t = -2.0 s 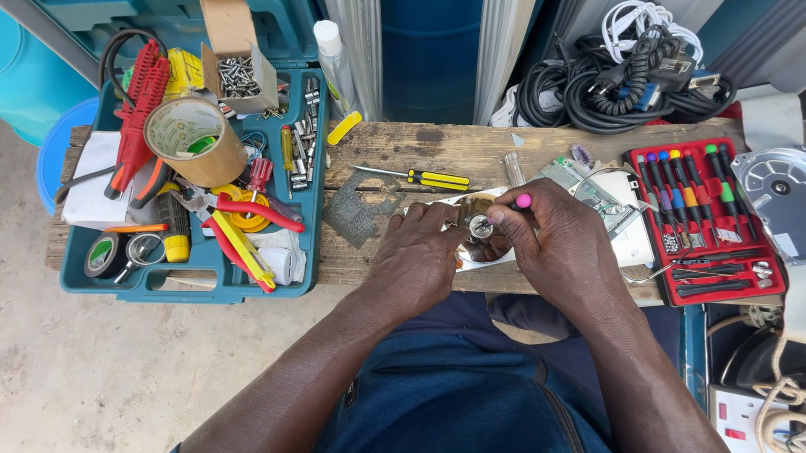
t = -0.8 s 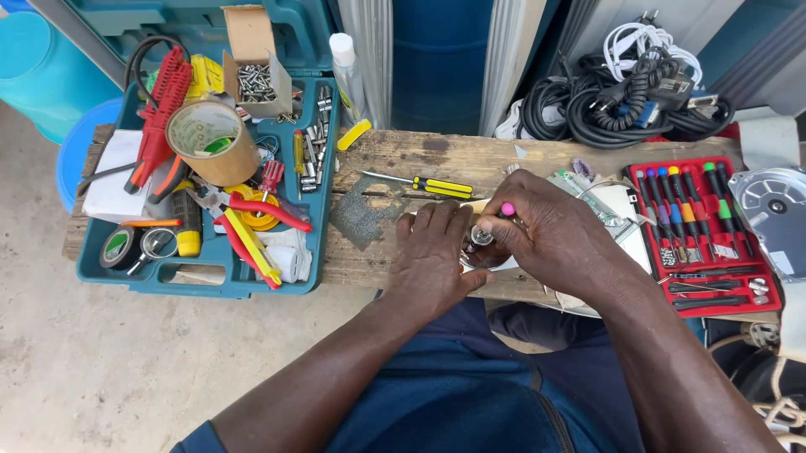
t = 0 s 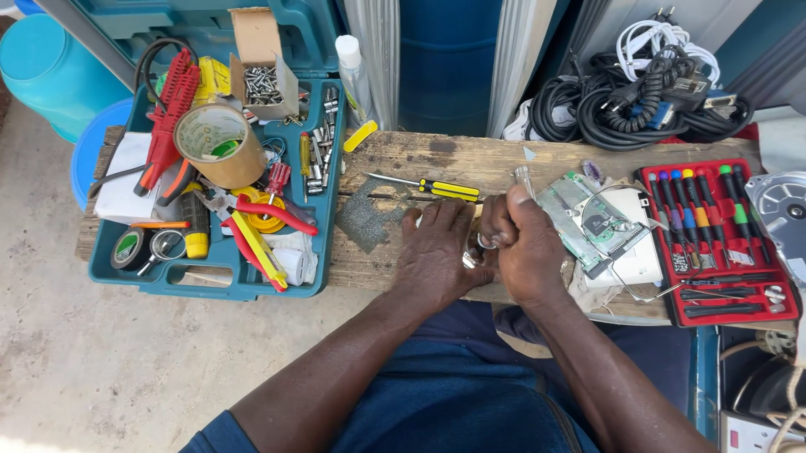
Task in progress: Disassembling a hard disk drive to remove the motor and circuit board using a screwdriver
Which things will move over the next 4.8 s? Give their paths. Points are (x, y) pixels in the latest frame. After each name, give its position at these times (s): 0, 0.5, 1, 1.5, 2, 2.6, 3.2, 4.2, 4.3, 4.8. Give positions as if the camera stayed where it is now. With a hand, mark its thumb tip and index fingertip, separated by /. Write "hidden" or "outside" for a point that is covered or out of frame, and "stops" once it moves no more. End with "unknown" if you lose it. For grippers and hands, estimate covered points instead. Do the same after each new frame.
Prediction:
left hand: (502, 275)/(472, 212) (493, 274)/(474, 217) (482, 270)/(473, 207) (487, 273)/(475, 208) (486, 275)/(475, 210) (486, 278)/(477, 214) (487, 278)/(477, 213) (480, 257)/(474, 237) (473, 252)/(473, 236) (473, 239)/(475, 239)
right hand: (519, 185)/(509, 237) (483, 194)/(474, 220) (477, 228)/(483, 190) (478, 230)/(468, 214) (487, 215)/(517, 212) (482, 205)/(512, 215) (483, 213)/(492, 187) (500, 223)/(488, 206) (505, 231)/(486, 202) (504, 226)/(488, 193)

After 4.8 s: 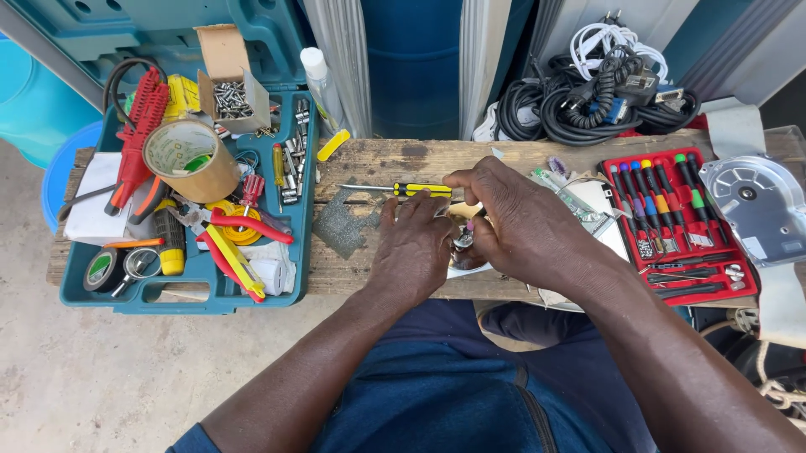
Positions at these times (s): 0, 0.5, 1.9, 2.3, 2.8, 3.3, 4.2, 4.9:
pink-capped black precision screwdriver: (476, 216) (479, 224) (544, 251) (676, 233) (691, 250) (626, 206) (498, 210) (492, 205)
left hand: (448, 238)/(451, 238) (458, 244)/(452, 236) (504, 227)/(507, 226) (490, 234)/(497, 218) (478, 227)/(485, 215) (435, 223)/(449, 220) (458, 247)/(465, 238) (459, 249)/(461, 237)
right hand: (474, 221)/(456, 190) (485, 228)/(471, 224) (509, 232)/(504, 234) (654, 234)/(647, 234) (661, 246)/(670, 254) (650, 173)/(623, 202) (483, 195)/(492, 211) (463, 190)/(472, 195)

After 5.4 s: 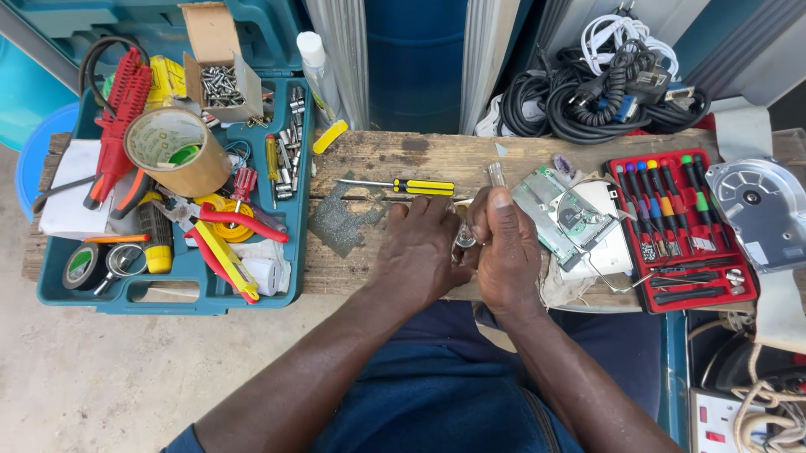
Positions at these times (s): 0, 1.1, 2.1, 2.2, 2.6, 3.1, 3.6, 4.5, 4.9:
pink-capped black precision screwdriver: hidden (486, 219) (488, 221) (489, 222) (493, 217) (494, 221) (505, 224) (541, 223) (543, 224)
left hand: (472, 269)/(451, 239) (461, 274)/(457, 235) (461, 274)/(456, 233) (461, 275)/(456, 232) (460, 274)/(455, 231) (458, 272)/(455, 230) (470, 268)/(460, 231) (469, 242)/(464, 237) (480, 239)/(466, 232)
right hand: (503, 192)/(477, 234) (460, 225)/(460, 197) (466, 232)/(474, 235) (468, 229)/(476, 233) (462, 228)/(477, 222) (481, 242)/(466, 235) (477, 227)/(476, 208) (529, 233)/(523, 227) (527, 232)/(532, 213)

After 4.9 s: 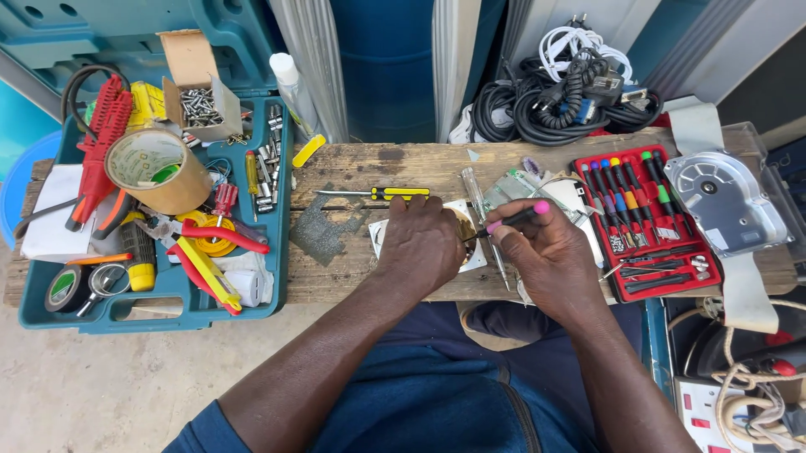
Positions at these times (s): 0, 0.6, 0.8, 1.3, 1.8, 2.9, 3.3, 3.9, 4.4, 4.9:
pink-capped black precision screwdriver: (513, 220) (476, 214) (473, 213) (458, 219) (477, 236) (478, 230) (497, 222) (522, 225) (502, 221) (481, 218)
left hand: (457, 240)/(445, 234) (435, 241)/(441, 241) (437, 242)/(443, 241) (439, 240)/(440, 240) (447, 243)/(443, 244) (446, 242)/(443, 244) (446, 239)/(445, 240) (453, 241)/(444, 235) (453, 239)/(442, 234) (438, 241)/(444, 243)
right hand: (498, 229)/(502, 211) (460, 224)/(464, 209) (460, 222)/(463, 208) (450, 223)/(440, 213) (478, 227)/(474, 252) (476, 236)/(467, 243) (492, 226)/(496, 219) (515, 222)/(528, 214) (494, 222)/(508, 201) (469, 218)/(478, 204)

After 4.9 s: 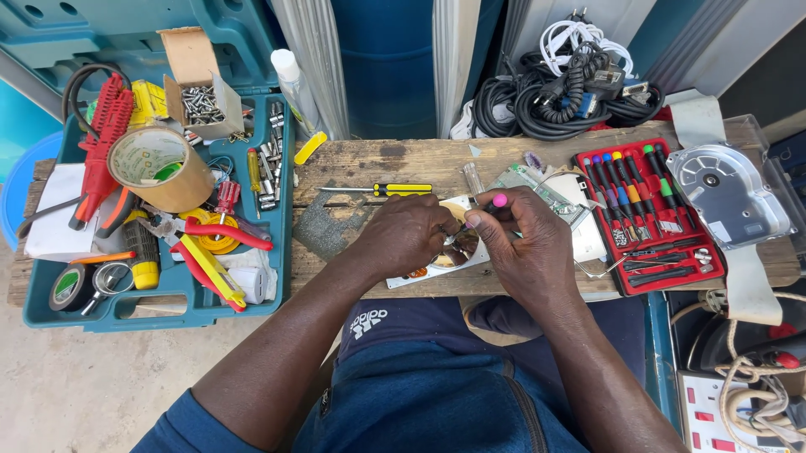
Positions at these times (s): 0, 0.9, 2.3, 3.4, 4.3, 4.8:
pink-capped black precision screwdriver: (485, 211) (477, 211) (468, 224) (472, 217) (508, 208) (511, 283)
left hand: (441, 235)/(447, 237) (445, 234)/(450, 235) (446, 231)/(449, 232) (447, 235)/(451, 235) (457, 227)/(448, 229) (471, 213)/(469, 211)
right hand: (473, 211)/(482, 197) (472, 212)/(475, 168) (469, 201)/(466, 184) (474, 223)/(463, 202) (531, 195)/(538, 170) (481, 209)/(469, 211)

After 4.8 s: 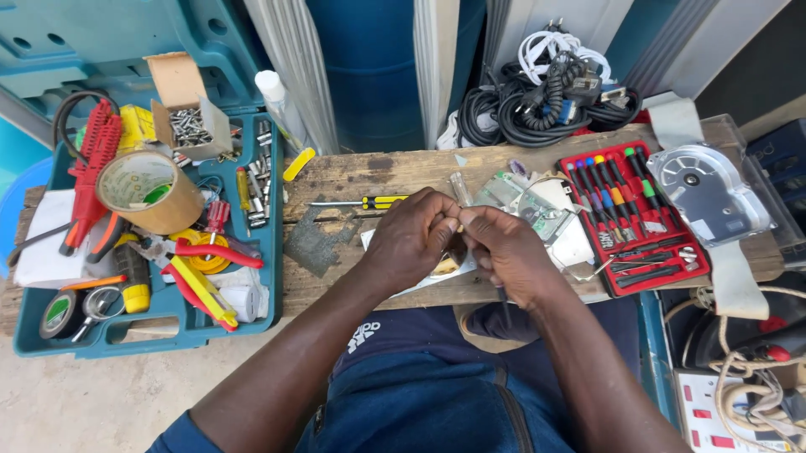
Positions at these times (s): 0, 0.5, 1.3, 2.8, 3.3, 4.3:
pink-capped black precision screwdriver: (500, 289) (508, 273) (648, 238) (448, 206) (442, 208) (436, 202)
left hand: (457, 222)/(455, 220) (470, 223)/(471, 219) (429, 213)/(433, 212) (419, 239)/(425, 239) (421, 239)/(426, 237) (434, 273)/(425, 231)
right hand: (468, 218)/(456, 220) (479, 222)/(475, 225) (620, 230)/(614, 234) (438, 193)/(437, 194) (424, 205)/(430, 204) (413, 192)/(449, 214)

